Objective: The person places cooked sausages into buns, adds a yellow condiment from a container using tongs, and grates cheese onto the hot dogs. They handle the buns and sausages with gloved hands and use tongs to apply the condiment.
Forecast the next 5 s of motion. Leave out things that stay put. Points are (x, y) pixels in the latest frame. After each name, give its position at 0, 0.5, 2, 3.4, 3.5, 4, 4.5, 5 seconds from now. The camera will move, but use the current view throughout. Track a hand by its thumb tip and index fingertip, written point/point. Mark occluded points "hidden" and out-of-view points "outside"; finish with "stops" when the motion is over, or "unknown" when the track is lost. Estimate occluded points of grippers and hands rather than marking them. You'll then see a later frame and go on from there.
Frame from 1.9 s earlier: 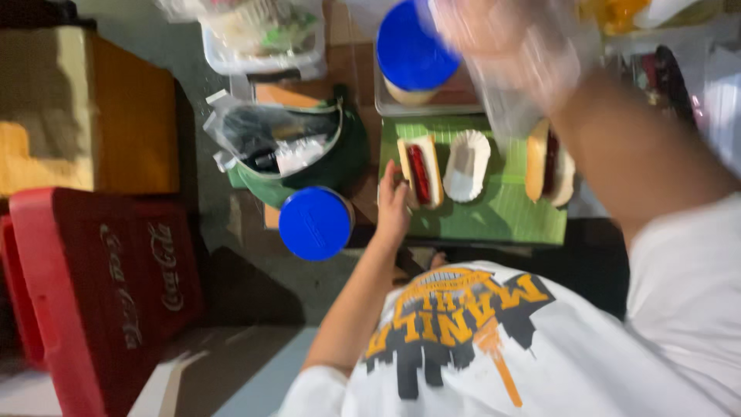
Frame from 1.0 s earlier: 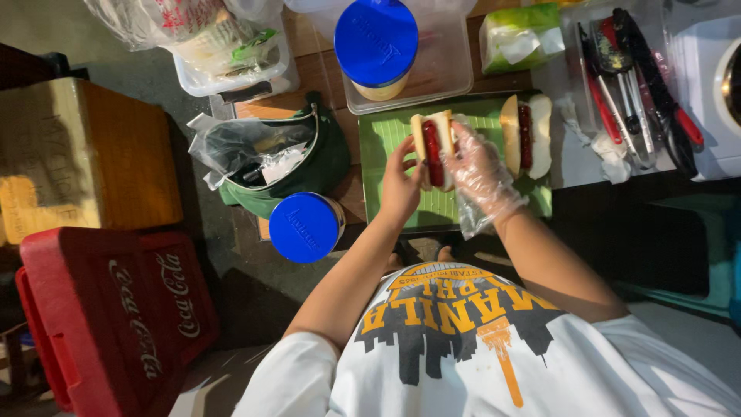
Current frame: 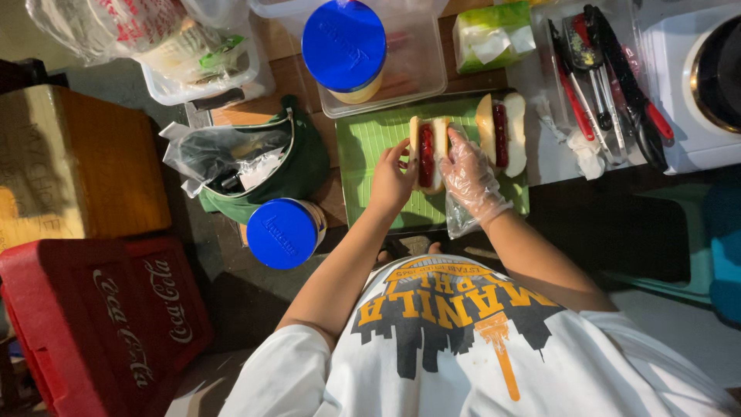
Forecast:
hot dog with bright red sausage in pale bun: (428, 155) (429, 154) (428, 154) (406, 185) stops
hot dog with dark red sausage in wide-open bun: (501, 134) (501, 134) (478, 135) (461, 157) stops
clear plastic glove: (470, 183) (486, 197) (525, 167) (490, 176) (462, 196) (340, 226) (358, 257) (432, 213)
left hand: (416, 164)/(410, 140) (413, 165)/(405, 142) (415, 165)/(405, 148) (349, 235)/(340, 200) (333, 247)/(326, 211) (364, 323)/(375, 289) (331, 252)/(336, 232) (399, 186)/(398, 170)
right hand: (444, 159)/(450, 128) (457, 174)/(463, 141) (502, 145)/(503, 120) (496, 130)/(451, 107) (479, 139)/(425, 120) (382, 180)/(331, 145) (354, 219)/(345, 214) (422, 232)/(417, 214)

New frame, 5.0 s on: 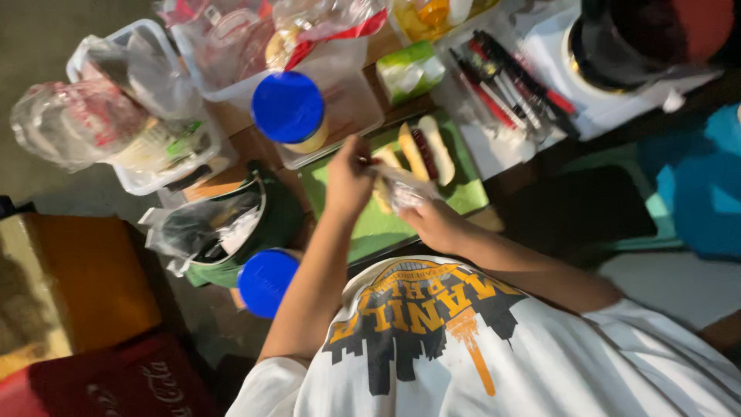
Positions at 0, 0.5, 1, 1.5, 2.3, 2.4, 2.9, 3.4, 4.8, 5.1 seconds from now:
clear plastic glove: (403, 189) (509, 152) (481, 75) (484, 77) stops
plastic jar of yellow condiment: (299, 127) (299, 127) (299, 127) (299, 127) (332, 112) (324, 126) (340, 198) (351, 204) (432, 229) (478, 234)
blue screw-on jar lid: (287, 107) (287, 107) (287, 107) (287, 107) (330, 88) (331, 97) (371, 168) (392, 189) (468, 222) hidden
left hand: (373, 174)/(369, 159) (472, 152)/(472, 131) (375, 219)/(363, 196) (330, 216)/(300, 195) (312, 206)/(297, 176) (295, 200)/(283, 171) (280, 219)/(311, 174) (302, 229)/(325, 172) (433, 233)/(456, 204) (501, 238)/(517, 237)
right hand: (401, 212)/(395, 199) (529, 152)/(530, 118) (477, 92)/(481, 83) (447, 81)/(441, 69) (297, 126)/(294, 46) (298, 140)/(291, 58) (334, 234)/(308, 148) (481, 204)/(505, 105) (586, 266)/(571, 259) (586, 219)/(588, 209)

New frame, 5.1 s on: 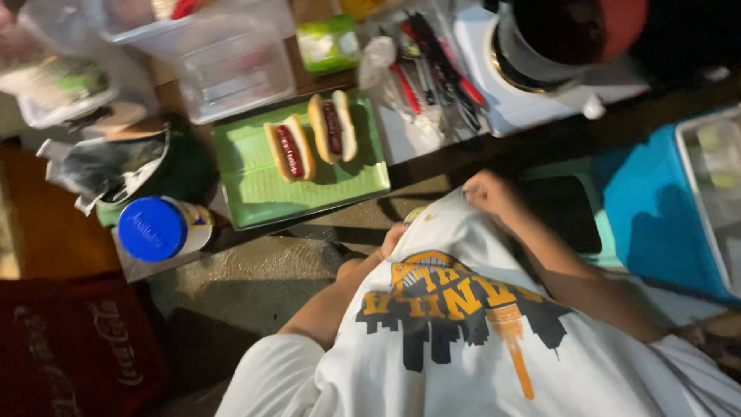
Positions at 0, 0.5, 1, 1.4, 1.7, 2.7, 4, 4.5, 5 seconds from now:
plastic jar of yellow condiment: (415, 217) (440, 208) (448, 189) (453, 177) (462, 187) (525, 177) (638, 169) (597, 188) (410, 238)
blue screw-on jar lid: hidden hidden hidden (467, 167) (451, 183) (505, 171) (610, 167) (632, 184) (447, 225)
left hand: (411, 220)/(429, 217) (433, 225)/(462, 206) (434, 216)/(459, 197) (418, 176)/(441, 162) (440, 172)/(456, 154) (495, 176)/(501, 155) (548, 148)/(557, 150) (540, 172)/(558, 132) (368, 239)/(411, 195)
right hand: (476, 194)/(481, 183) (476, 249)/(508, 203) (524, 236)/(530, 214) (655, 164)/(657, 149) outside/(739, 77) (730, 74)/outside (714, 206)/(690, 113) (697, 211)/(645, 199) (498, 227)/(442, 275)

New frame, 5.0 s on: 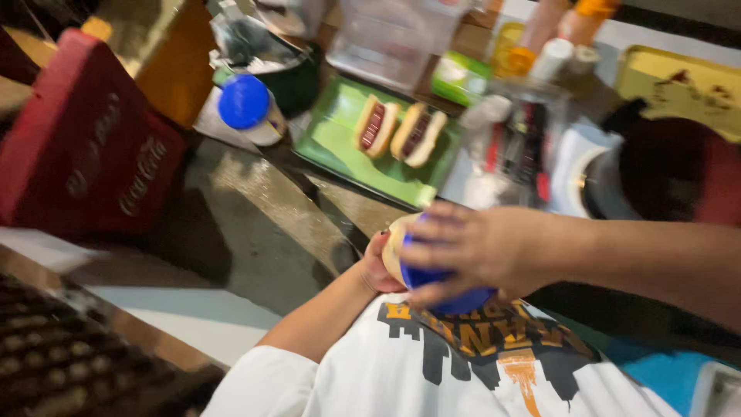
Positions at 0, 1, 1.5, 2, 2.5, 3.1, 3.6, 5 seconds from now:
plastic jar of yellow condiment: (411, 253) (316, 186) (354, 167) (324, 164) (303, 173) (331, 161) (345, 152) (360, 135)
blue screw-on jar lid: (446, 266) (283, 164) (287, 148) (373, 36) (403, 36) stops
metal tongs with black tips: (521, 151) (521, 151) (521, 151) (521, 151) (521, 151) (549, 153) (567, 147) (453, 184)
left hand: (377, 233)/(434, 226) (296, 184)/(345, 163) (311, 162)/(364, 140) (270, 176)/(315, 152) (278, 163)/(324, 154) (293, 151)/(342, 144) (288, 138)/(344, 126) (308, 137)/(349, 106)
right hand: (485, 295)/(416, 294) (385, 221)/(316, 225) (397, 195)/(308, 141) (431, 25)/(399, 32) (456, 96)/(469, 69) (534, 194)/(567, 162) (566, 212)/(585, 178) (490, 219)/(487, 189)

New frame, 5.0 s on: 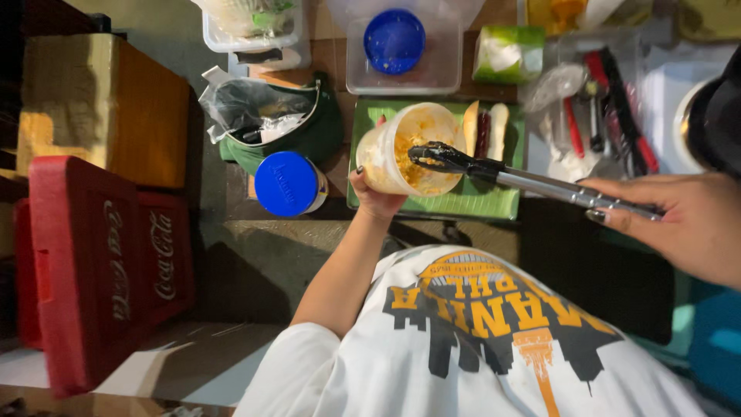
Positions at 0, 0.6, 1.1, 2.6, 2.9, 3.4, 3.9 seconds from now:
metal tongs with black tips: (533, 182) (540, 181) (532, 171) (538, 198) (538, 196) (540, 195) (523, 184)
left hand: (358, 172)/(385, 119) (351, 175)/(387, 132) (345, 176)/(385, 139) (349, 172)/(390, 142) (351, 171)/(392, 140) stops
right hand: (604, 222)/(589, 187) (571, 228)/(576, 202) (553, 223)/(568, 198) (558, 246)/(567, 222) (557, 245)/(563, 222) (558, 240)/(566, 220) (540, 227)/(549, 205)

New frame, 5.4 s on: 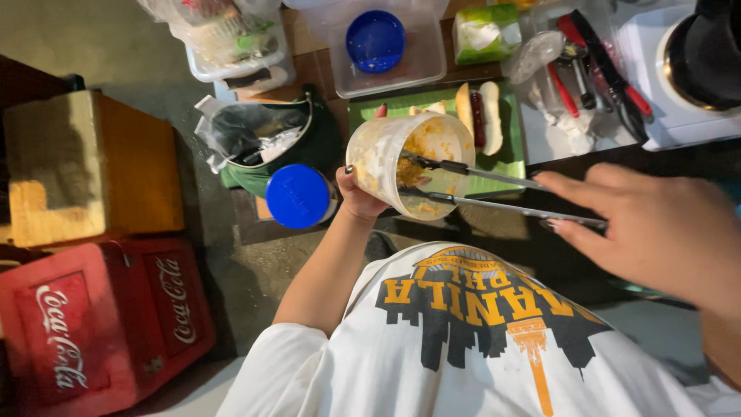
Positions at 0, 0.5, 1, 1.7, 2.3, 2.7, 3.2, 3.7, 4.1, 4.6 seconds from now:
plastic jar of yellow condiment: (410, 164) (406, 142) (423, 134) (432, 144) (402, 138) (397, 142) (395, 145) stops
metal tongs with black tips: (498, 191) (517, 175) (534, 173) (544, 172) (568, 142) (522, 146) (540, 139) (538, 158) (537, 171) (514, 137)
left hand: (350, 170)/(385, 107) (352, 159)/(385, 106) (367, 150)/(400, 105) (376, 152)/(408, 106) (352, 153)/(387, 122) (347, 156)/(381, 128) (344, 158)/(379, 131) (341, 158)/(379, 129) (340, 159)/(378, 130) (337, 161)/(373, 131)
right hand: (564, 231)/(550, 182) (585, 220)/(574, 177) (596, 224)/(591, 183) (602, 212)/(592, 172) (616, 201)/(626, 173) (547, 187)/(559, 165) (563, 180)/(572, 159) (567, 196)/(575, 173) (568, 205)/(572, 184) (540, 177)/(548, 153)

